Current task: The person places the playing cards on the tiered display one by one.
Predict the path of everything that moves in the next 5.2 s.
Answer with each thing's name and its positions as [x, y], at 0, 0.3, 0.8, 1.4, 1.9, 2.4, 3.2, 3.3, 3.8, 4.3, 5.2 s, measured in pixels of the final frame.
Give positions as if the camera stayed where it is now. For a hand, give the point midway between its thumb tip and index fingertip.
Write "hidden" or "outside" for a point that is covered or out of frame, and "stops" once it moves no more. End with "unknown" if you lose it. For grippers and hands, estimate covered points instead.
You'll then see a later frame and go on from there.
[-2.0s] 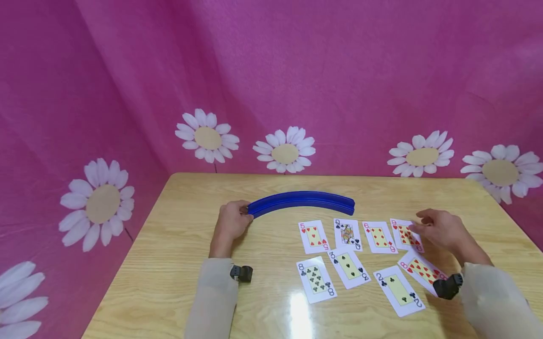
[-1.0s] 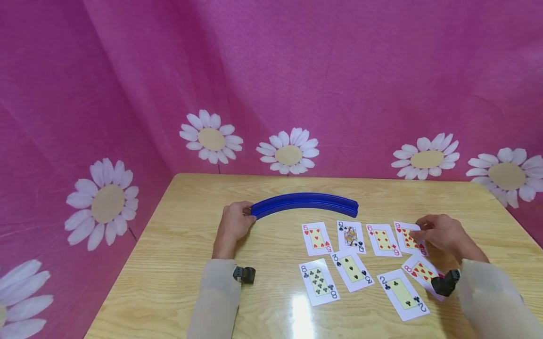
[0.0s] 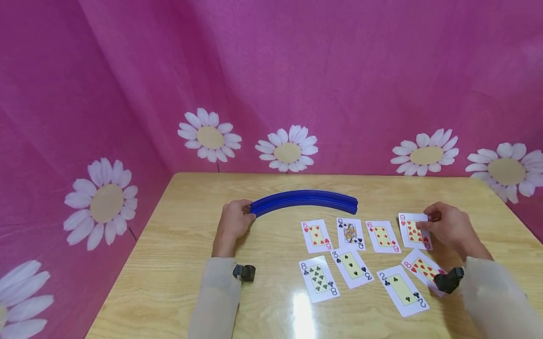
nine of hearts playing card: [415, 231] [416, 230] [414, 222] [407, 212] [397, 207] [383, 202] [364, 197] [359, 197] [341, 195] [327, 192] [301, 190]
right hand: [416, 218] [418, 216] [420, 212] [414, 201] [404, 197] [392, 193] [372, 188] [368, 187] [351, 186] [336, 184] [311, 182]

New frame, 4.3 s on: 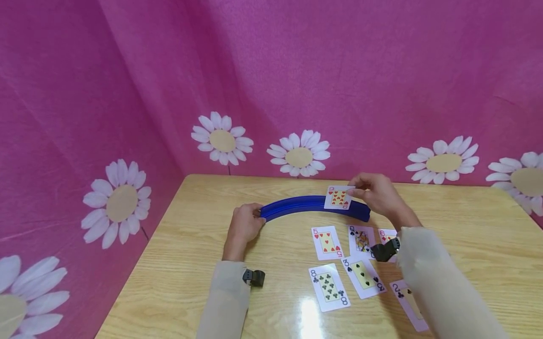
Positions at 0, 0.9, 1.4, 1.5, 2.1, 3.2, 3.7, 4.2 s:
nine of hearts playing card: [339, 198] [312, 195] [303, 196] [301, 195] [288, 194] [276, 196] stops
right hand: [349, 189] [323, 187] [314, 187] [311, 187] [298, 186] [286, 189] stops

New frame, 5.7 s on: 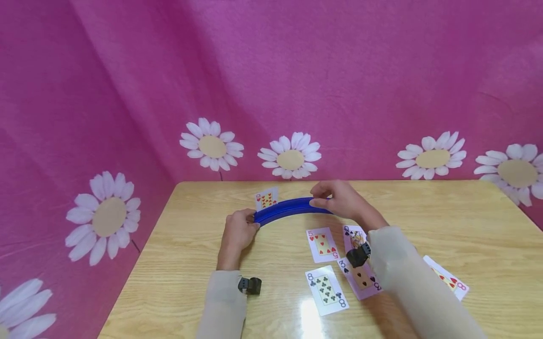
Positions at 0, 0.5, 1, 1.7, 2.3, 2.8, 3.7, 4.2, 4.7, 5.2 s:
right hand: [312, 197] [319, 206] [323, 211] [329, 224] [328, 239] [329, 245] [328, 264] [328, 269] [327, 268] [329, 261]

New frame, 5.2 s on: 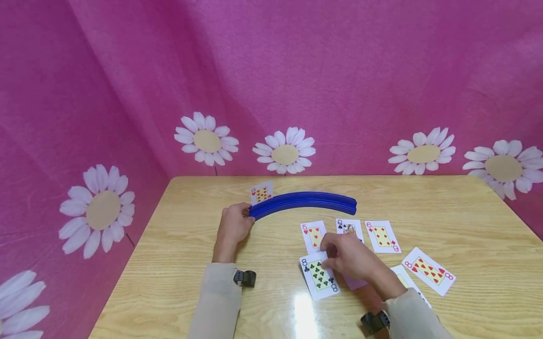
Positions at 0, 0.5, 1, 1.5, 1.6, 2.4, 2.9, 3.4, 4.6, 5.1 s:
eight of clubs playing card: [319, 275] [320, 271] [318, 266] [318, 265] [317, 264] [313, 254] [310, 246] [303, 239] [292, 221] [285, 216]
right hand: [323, 254] [325, 248] [325, 246] [325, 246] [325, 245] [325, 242] [320, 235] [315, 228] [302, 212] [296, 207]

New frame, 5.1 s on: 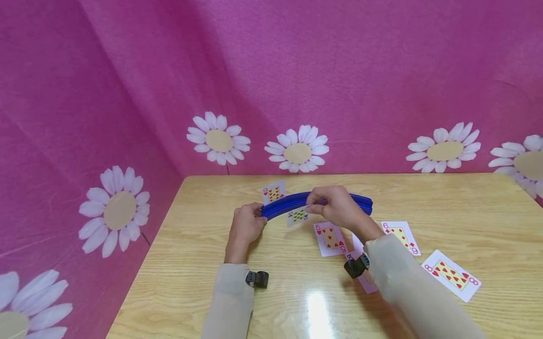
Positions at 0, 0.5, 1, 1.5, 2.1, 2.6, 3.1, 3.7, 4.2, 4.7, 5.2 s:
eight of clubs playing card: [298, 217] [290, 212] [286, 208] [280, 205] [277, 204] stops
right hand: [309, 207] [301, 203] [296, 199] [290, 197] [287, 196] [288, 197] [287, 198] [285, 198] [291, 197] [301, 201] [310, 205]

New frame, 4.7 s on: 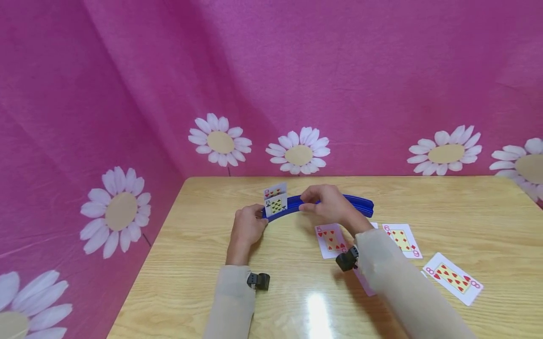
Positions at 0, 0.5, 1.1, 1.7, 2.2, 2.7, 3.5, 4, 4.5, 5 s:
right hand: [302, 202] [311, 207] [321, 209] [328, 214] [333, 219] [334, 226] [334, 226] [335, 222] [336, 217] [336, 214]

